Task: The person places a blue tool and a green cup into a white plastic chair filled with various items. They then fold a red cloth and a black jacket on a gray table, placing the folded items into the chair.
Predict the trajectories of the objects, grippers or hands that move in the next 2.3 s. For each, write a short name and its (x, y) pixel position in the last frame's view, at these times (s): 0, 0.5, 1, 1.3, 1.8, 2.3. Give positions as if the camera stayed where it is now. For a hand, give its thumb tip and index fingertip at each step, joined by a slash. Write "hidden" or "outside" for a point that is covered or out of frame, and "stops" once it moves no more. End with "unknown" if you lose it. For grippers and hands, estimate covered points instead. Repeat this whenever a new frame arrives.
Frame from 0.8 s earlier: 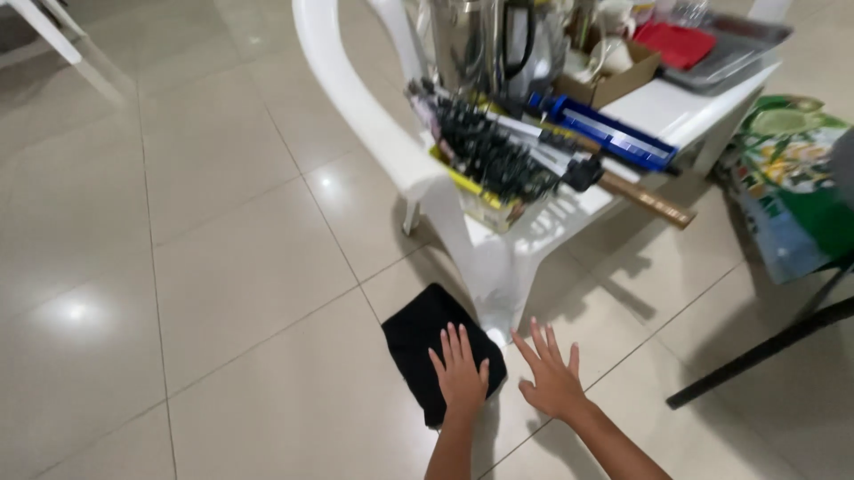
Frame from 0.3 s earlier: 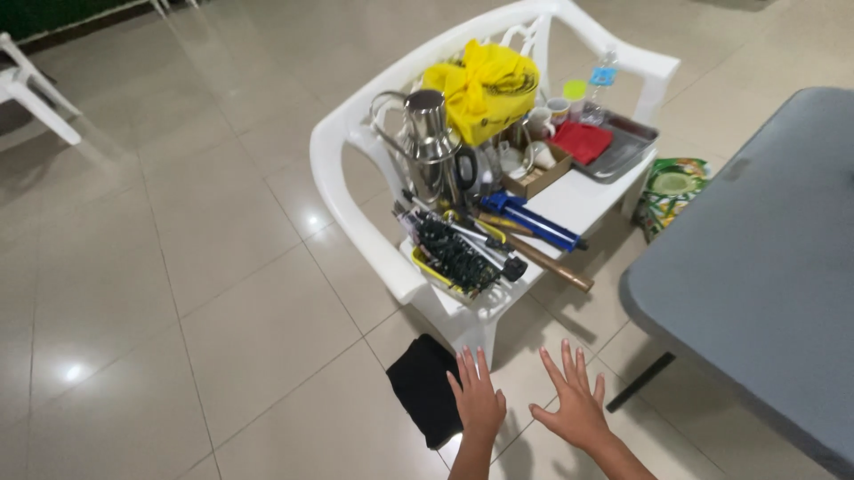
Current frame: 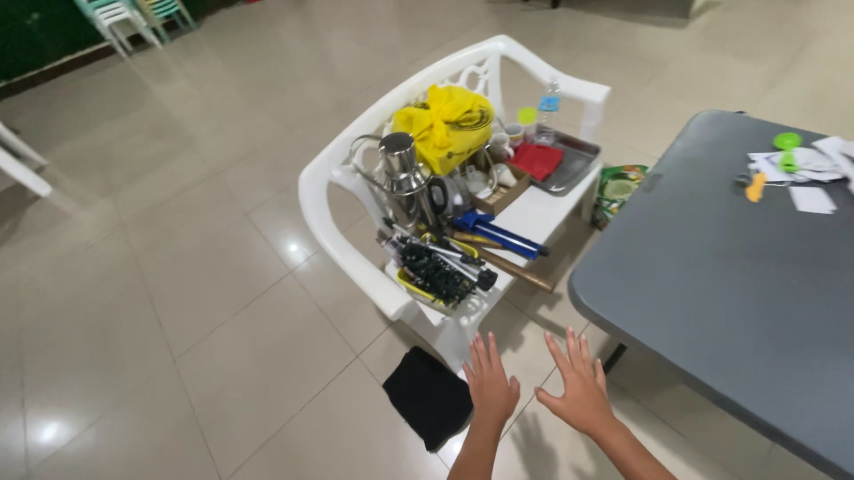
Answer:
left hand: (516, 379)/(488, 335) (704, 413)/(686, 346) outside outside outside outside
right hand: (536, 397)/(546, 334) (733, 464)/(768, 403) outside outside outside outside

